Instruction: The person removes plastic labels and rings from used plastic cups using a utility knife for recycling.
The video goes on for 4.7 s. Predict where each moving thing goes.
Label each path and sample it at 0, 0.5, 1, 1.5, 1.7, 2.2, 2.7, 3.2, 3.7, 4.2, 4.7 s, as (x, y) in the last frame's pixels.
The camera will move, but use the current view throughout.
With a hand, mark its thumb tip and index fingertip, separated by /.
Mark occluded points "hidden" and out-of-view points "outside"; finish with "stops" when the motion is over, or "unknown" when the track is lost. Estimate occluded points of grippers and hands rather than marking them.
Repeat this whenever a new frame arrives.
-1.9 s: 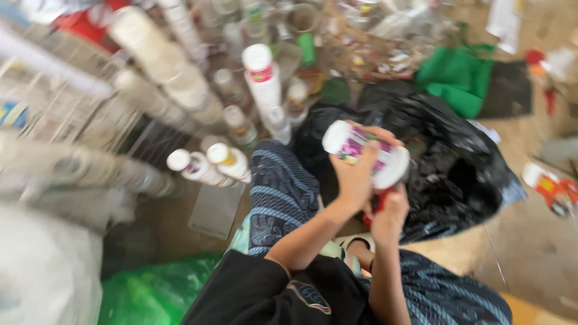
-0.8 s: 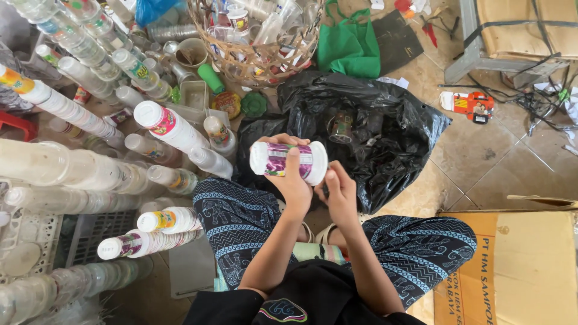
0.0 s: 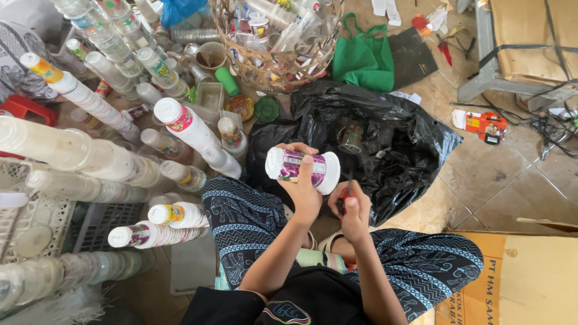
white plastic cup with purple label: (303, 168) (287, 176) (277, 175) (278, 175) (280, 176) (275, 172) (292, 185) (305, 192) (296, 177) (298, 171) (295, 167)
red utility knife: (346, 193) (332, 185) (337, 185) (326, 197) (328, 189) (332, 190) (335, 206) (333, 217) (351, 197) (339, 202) (329, 202)
left hand: (311, 156)/(292, 148) (296, 162)/(277, 156) (286, 162)/(269, 157) (285, 163)/(269, 158) (286, 163)/(269, 158) (282, 161)/(267, 153) (304, 180)/(284, 167) (312, 194)/(295, 172) (301, 176)/(292, 148) (286, 172)/(274, 141) (284, 168)/(274, 138)
right hand: (355, 189)/(339, 193) (335, 183)/(326, 191) (338, 182)/(325, 189) (330, 189)/(317, 192) (328, 184)/(318, 189) (333, 188)/(322, 193) (345, 190)/(322, 196) (347, 189)/(326, 190) (364, 189)/(341, 187) (348, 200)/(330, 197) (332, 191)/(320, 197)

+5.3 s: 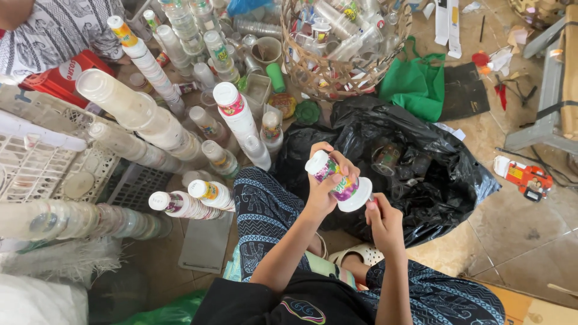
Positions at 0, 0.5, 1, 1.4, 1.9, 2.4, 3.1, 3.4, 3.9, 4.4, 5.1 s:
white plastic cup with purple label: (339, 179) (332, 176) (339, 180) (289, 200) (313, 181) (317, 190) (327, 188) (331, 187) (350, 178) (388, 139) (395, 161)
red utility knife: (371, 208) (351, 211) (359, 215) (383, 241) (354, 220) (342, 226) (357, 223) (356, 226) (374, 229) (438, 230) (402, 228)
left hand: (340, 177)/(331, 150) (333, 172)/(324, 144) (339, 172)/(327, 147) (291, 188)/(286, 175) (295, 165)/(306, 162) (304, 176)/(310, 164) (315, 173)/(323, 162) (316, 170)/(334, 164) (345, 170)/(357, 163) (383, 147)/(394, 110) (368, 169)/(390, 127)
right hand: (368, 203)/(361, 204) (344, 208)/(343, 201) (353, 212)/(351, 210) (384, 234)/(372, 237) (358, 221)/(349, 221) (341, 224)/(337, 225) (347, 224)/(352, 218) (346, 227)/(354, 218) (365, 230)/(371, 219) (434, 242)/(467, 202) (403, 241)/(425, 206)

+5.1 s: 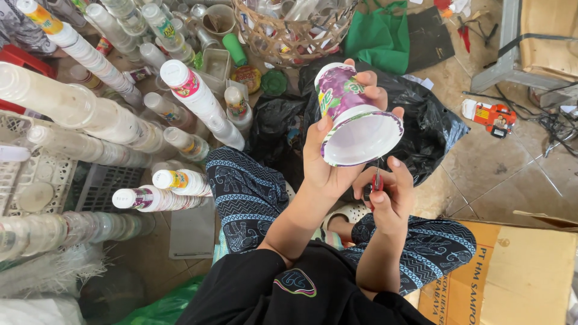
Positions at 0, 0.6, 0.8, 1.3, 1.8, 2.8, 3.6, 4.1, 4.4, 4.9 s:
white plastic cup with purple label: (355, 114) (351, 113) (333, 106) (249, 95) (300, 98) (321, 113) (326, 112) (328, 115) (328, 114) (327, 121)
red utility knife: (377, 182) (372, 180) (361, 168) (374, 150) (385, 135) (349, 159) (356, 153) (362, 151) (360, 150) (369, 150)
left hand: (328, 127)/(347, 79) (323, 120)/(344, 81) (306, 109)/(330, 76) (236, 90)/(243, 74) (292, 91)/(300, 77) (319, 106)/(318, 76) (327, 102)/(323, 85) (327, 103)/(324, 90) (325, 102)/(324, 90) (321, 107)/(322, 99)
right hand: (379, 195)/(395, 156) (372, 185)/(376, 151) (363, 171)/(358, 143) (440, 10)/(431, 21) (363, 124)/(370, 131) (340, 159)/(354, 167) (347, 151)/(356, 155) (352, 147)/(362, 151) (350, 146)/(362, 152) (359, 145)/(370, 150)

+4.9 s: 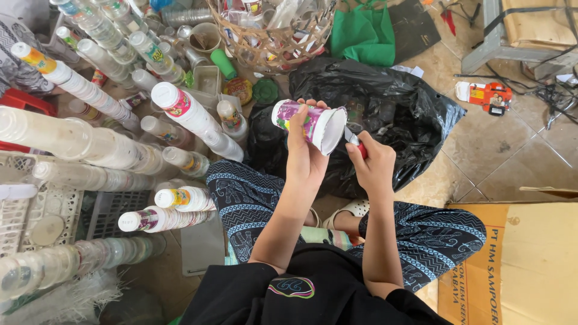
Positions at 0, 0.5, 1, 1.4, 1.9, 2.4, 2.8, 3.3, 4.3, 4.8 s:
white plastic cup with purple label: (310, 123) (322, 119) (318, 129) (323, 136) (308, 128) (307, 125) (308, 123) (307, 124) (313, 133) (316, 134)
red utility knife: (358, 145) (367, 148) (356, 169) (367, 157) (391, 120) (356, 147) (360, 137) (359, 141) (366, 143) (361, 165)
left hand: (302, 110)/(303, 102) (297, 114)/(317, 91) (304, 118)/(310, 99) (312, 124)/(311, 108) (293, 115)/(296, 108) (293, 110)/(304, 110) (294, 105)/(306, 107) (294, 108)/(306, 109) (300, 114)/(304, 113) (304, 117)/(307, 113)
right hand: (347, 142)/(358, 146) (364, 147)/(364, 154) (342, 172)/(352, 159) (358, 158)/(359, 153) (387, 127)/(383, 142) (349, 147)/(357, 147) (357, 140)/(358, 150) (353, 142)/(358, 152) (359, 147)/(362, 147) (351, 165)/(359, 156)

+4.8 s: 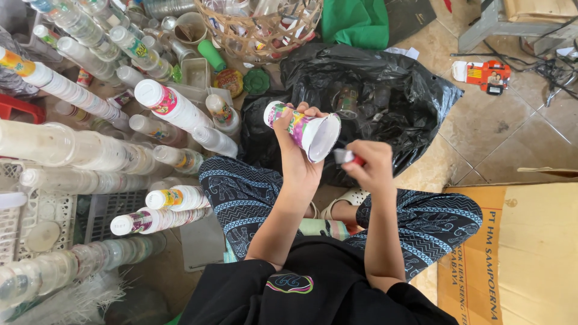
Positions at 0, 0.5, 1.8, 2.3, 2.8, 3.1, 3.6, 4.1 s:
white plastic cup with purple label: (303, 129) (302, 132) (288, 130) (294, 128) (302, 128) (300, 127) (294, 131) (292, 128)
red utility knife: (352, 158) (346, 153) (330, 154) (337, 146) (345, 144) (343, 144) (333, 152) (334, 151)
left hand: (289, 112)/(292, 107) (286, 115)/(290, 110) (271, 117)/(275, 110) (279, 115)/(282, 109) (285, 114)/(288, 108) (279, 114)/(286, 107) (275, 117)/(281, 110) (271, 115)/(279, 109)
right hand: (342, 159)/(349, 149) (331, 156)/(341, 147) (322, 154)/(329, 154) (331, 146)/(336, 147) (334, 147)/(342, 147) (332, 147)/(340, 146) (326, 152)/(337, 152) (326, 150)/(335, 148)

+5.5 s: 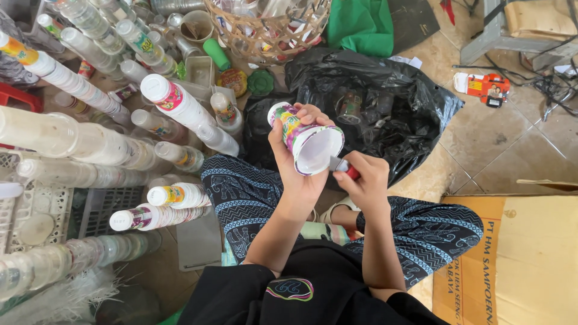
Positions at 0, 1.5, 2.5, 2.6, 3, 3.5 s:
white plastic cup with purple label: (305, 137) (311, 137) (343, 103) (333, 105) (317, 118) (304, 107)
red utility knife: (346, 169) (357, 170) (364, 163) (359, 164) (353, 161) (363, 145)
left hand: (277, 120)/(296, 109) (304, 131)/(312, 105) (319, 103)/(343, 58) (312, 100)/(336, 61) (310, 106)/(308, 80) (275, 84)/(286, 71)
right hand: (330, 172)/(345, 165) (337, 170)/(353, 158) (345, 161)/(362, 154) (342, 163)/(358, 156) (342, 163)/(344, 150) (340, 147)/(365, 143)

